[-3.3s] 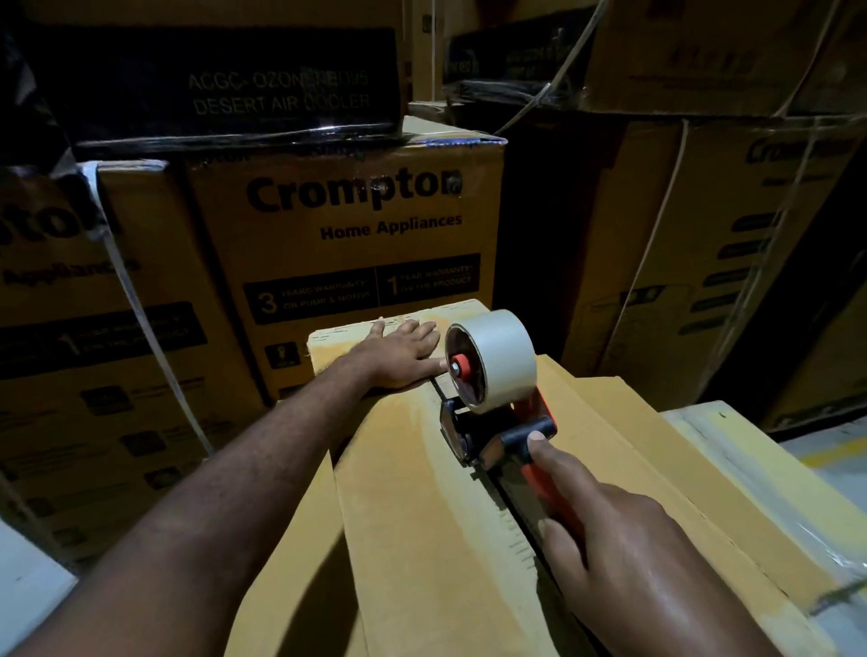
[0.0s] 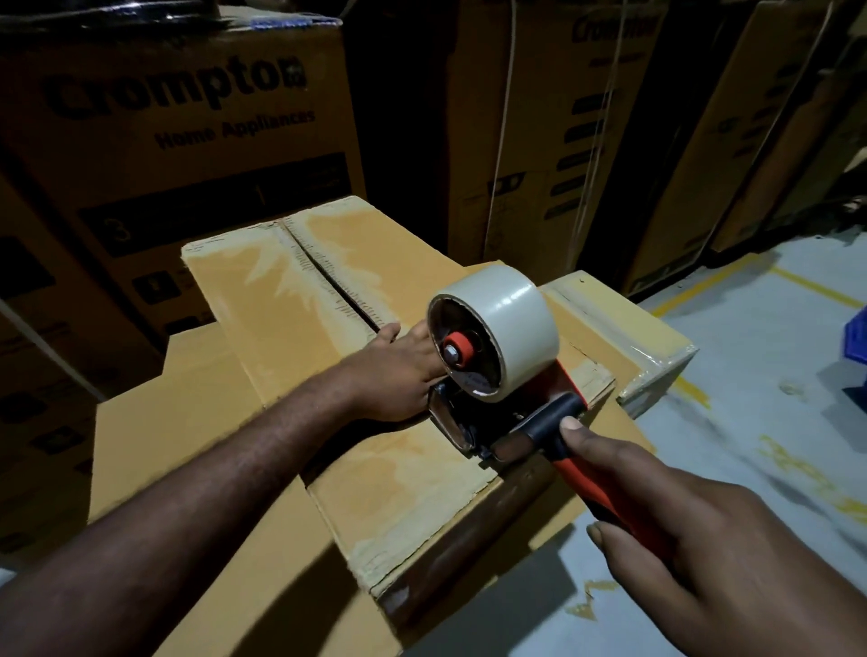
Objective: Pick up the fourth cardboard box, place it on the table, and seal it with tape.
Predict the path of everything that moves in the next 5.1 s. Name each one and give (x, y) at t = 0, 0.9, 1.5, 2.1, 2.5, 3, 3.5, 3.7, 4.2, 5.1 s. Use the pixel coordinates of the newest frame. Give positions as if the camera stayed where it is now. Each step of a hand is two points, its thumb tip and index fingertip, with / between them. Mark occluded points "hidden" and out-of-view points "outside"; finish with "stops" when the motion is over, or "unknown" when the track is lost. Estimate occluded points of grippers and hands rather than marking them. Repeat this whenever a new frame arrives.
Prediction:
red and black tape dispenser with tape roll: hidden hidden (639, 471) (636, 512) (634, 527) (608, 534) (595, 534) (610, 552) (597, 522) (636, 506)

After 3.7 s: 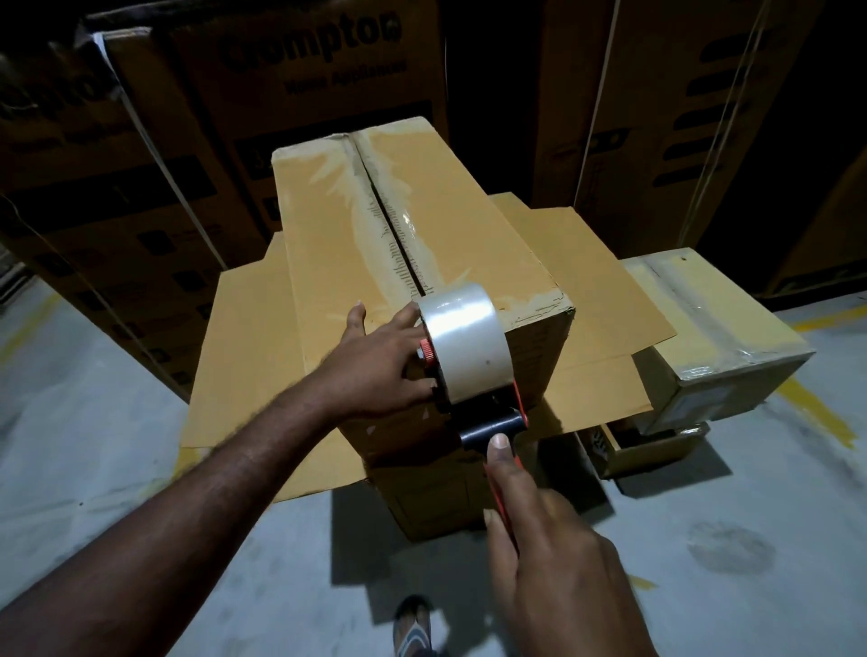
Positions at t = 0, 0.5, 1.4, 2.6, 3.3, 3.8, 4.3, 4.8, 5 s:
red and black tape dispenser with tape roll: (477, 390) (486, 378) (522, 374) (344, 206) (319, 182) (299, 187) (282, 173) (238, 213) (233, 224)
left hand: (445, 377)/(456, 329) (449, 371)/(465, 331) (461, 311)/(447, 305) (257, 241)/(299, 264) (259, 231)/(272, 245) (251, 238)/(259, 251) (226, 251)/(243, 262) (202, 270)/(218, 275) (189, 273)/(199, 280)
right hand: (470, 536)/(497, 416) (482, 541)/(508, 417) (495, 488)/(522, 406) (401, 290)/(387, 219) (395, 246)/(364, 183) (382, 254)/(345, 184) (364, 252)/(327, 179) (328, 270)/(282, 198) (320, 280)/(272, 209)

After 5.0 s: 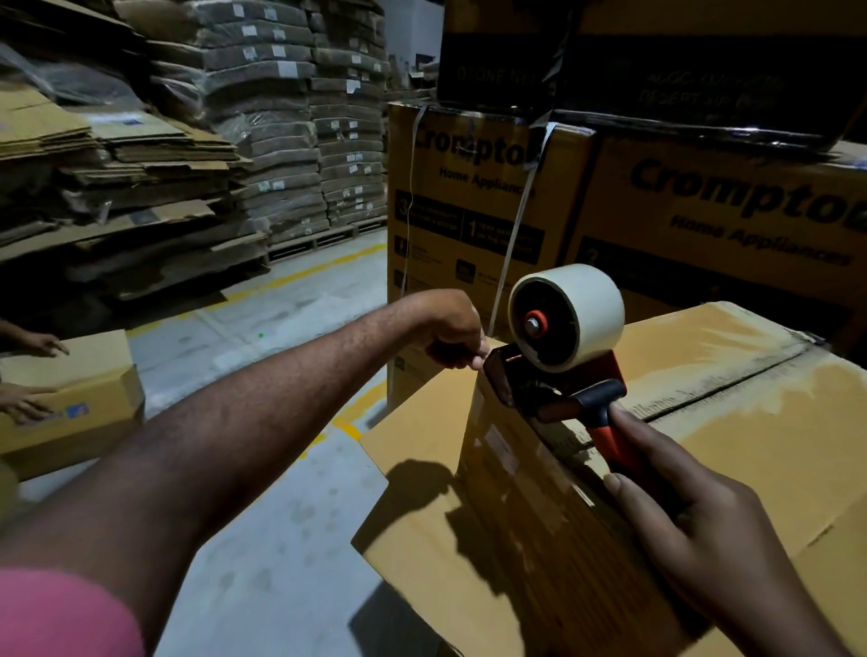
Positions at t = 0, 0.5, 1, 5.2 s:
red and black tape dispenser with tape roll: (566, 375) (548, 374) (545, 377) outside
left hand: (477, 344)/(480, 354) (468, 361)/(470, 368) (497, 354)/(501, 357) unknown
right hand: (608, 498)/(622, 395) (584, 480)/(600, 388) (591, 488)/(592, 395) outside

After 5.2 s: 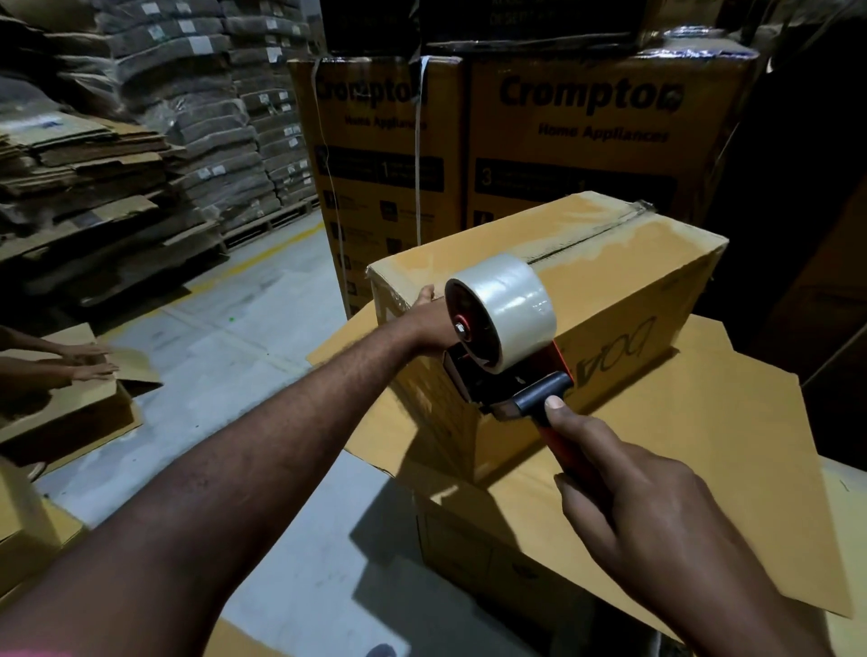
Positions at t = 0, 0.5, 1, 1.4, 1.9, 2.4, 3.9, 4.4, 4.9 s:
red and black tape dispenser with tape roll: (512, 368) (539, 410) (544, 433) (549, 437) (534, 439) (549, 431) (633, 245) (465, 213) (407, 215)
brown cardboard box with handwritten marking: (558, 312) (558, 312) (558, 312) (558, 312) (558, 312) (558, 312) (554, 321) (562, 304) (533, 311)
right hand: (549, 494)/(543, 395) (572, 549)/(573, 444) (577, 572)/(582, 468) (580, 566)/(582, 472) (564, 572)/(569, 471) (549, 539)/(571, 453) (645, 387)/(672, 287) (476, 306)/(495, 237) (414, 286)/(429, 236)

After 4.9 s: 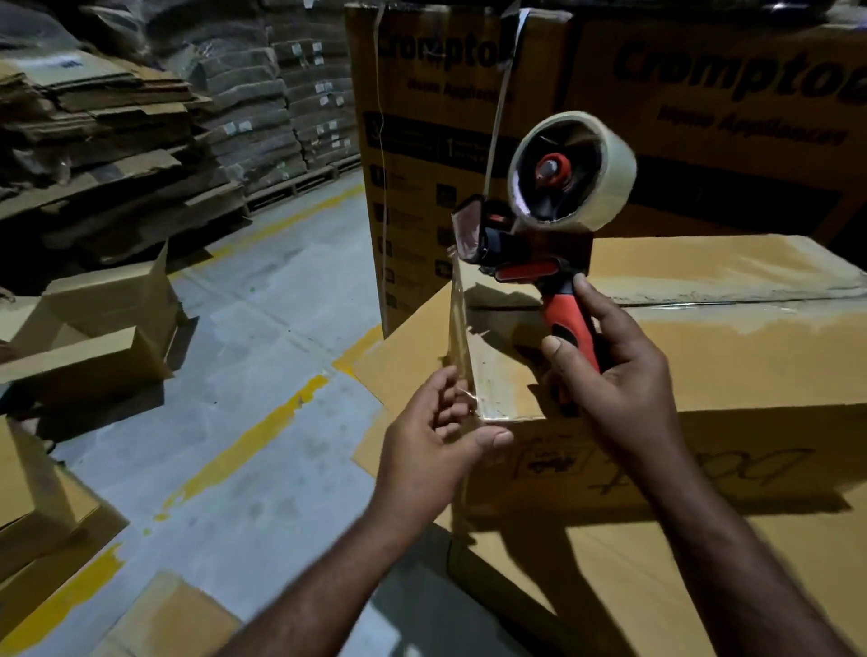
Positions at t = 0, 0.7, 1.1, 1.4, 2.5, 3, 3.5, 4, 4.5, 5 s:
red and black tape dispenser with tape roll: (551, 244) (544, 258) (549, 260) (548, 262) (572, 260) (595, 266) (585, 262) (589, 264) (579, 259) (553, 250)
left hand: (513, 440)/(462, 361) (476, 429)/(445, 385) (465, 419)/(467, 385) (461, 415)/(474, 396) (500, 307)/(494, 313) (472, 263)/(454, 245) (448, 268)/(436, 246) (450, 258)/(448, 243) (463, 255)/(464, 267) (480, 254)/(481, 262)
right hand: (550, 346)/(581, 277) (553, 354)/(572, 284) (553, 355)/(574, 283) (551, 358)/(570, 286) (570, 343)/(596, 276) (590, 356)/(619, 284) (574, 341)/(612, 283) (582, 350)/(612, 284) (572, 349)/(603, 279) (519, 328)/(565, 273)

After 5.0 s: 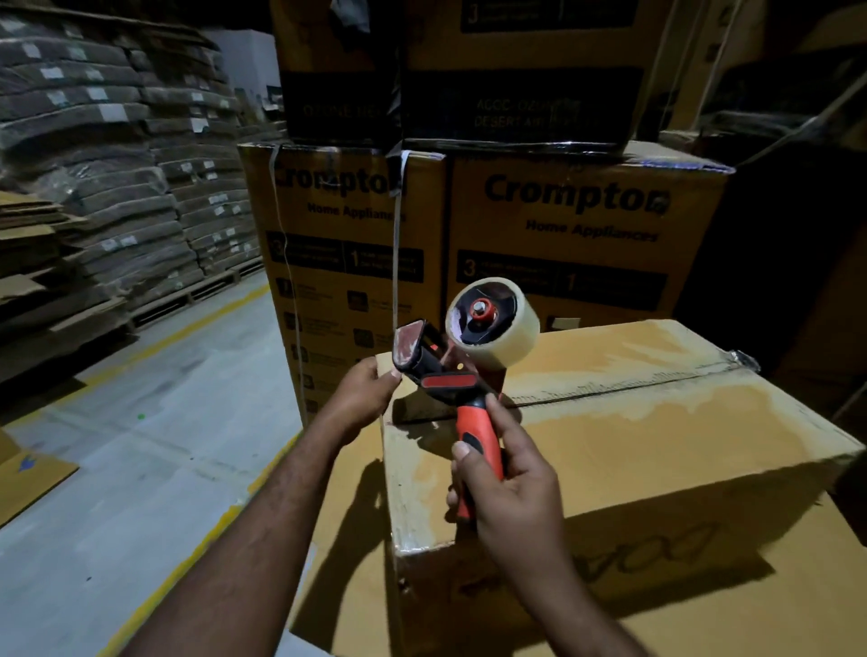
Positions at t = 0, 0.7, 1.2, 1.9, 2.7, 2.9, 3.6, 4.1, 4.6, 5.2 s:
red and black tape dispenser with tape roll: (471, 373) (763, 404) outside outside outside outside (843, 288) (800, 316) (775, 328) (776, 333)
brown cardboard box with handwritten marking: (610, 461) (577, 488) (598, 448) (683, 403) stops
left hand: (402, 367)/(404, 373) (630, 408)/(631, 401) (828, 414)/(793, 423) (830, 283)/(846, 367) (837, 313)/(829, 334) (815, 299)/(821, 322) (736, 308)/(738, 313) (706, 328)/(714, 341) (696, 323)/(692, 327) (678, 339)/(679, 339)
right hand: (455, 453)/(486, 392) (724, 479)/(778, 428) outside outside outside outside (845, 381)/outside (812, 392)/(849, 336) (796, 394)/(824, 342) (794, 397)/(825, 347)

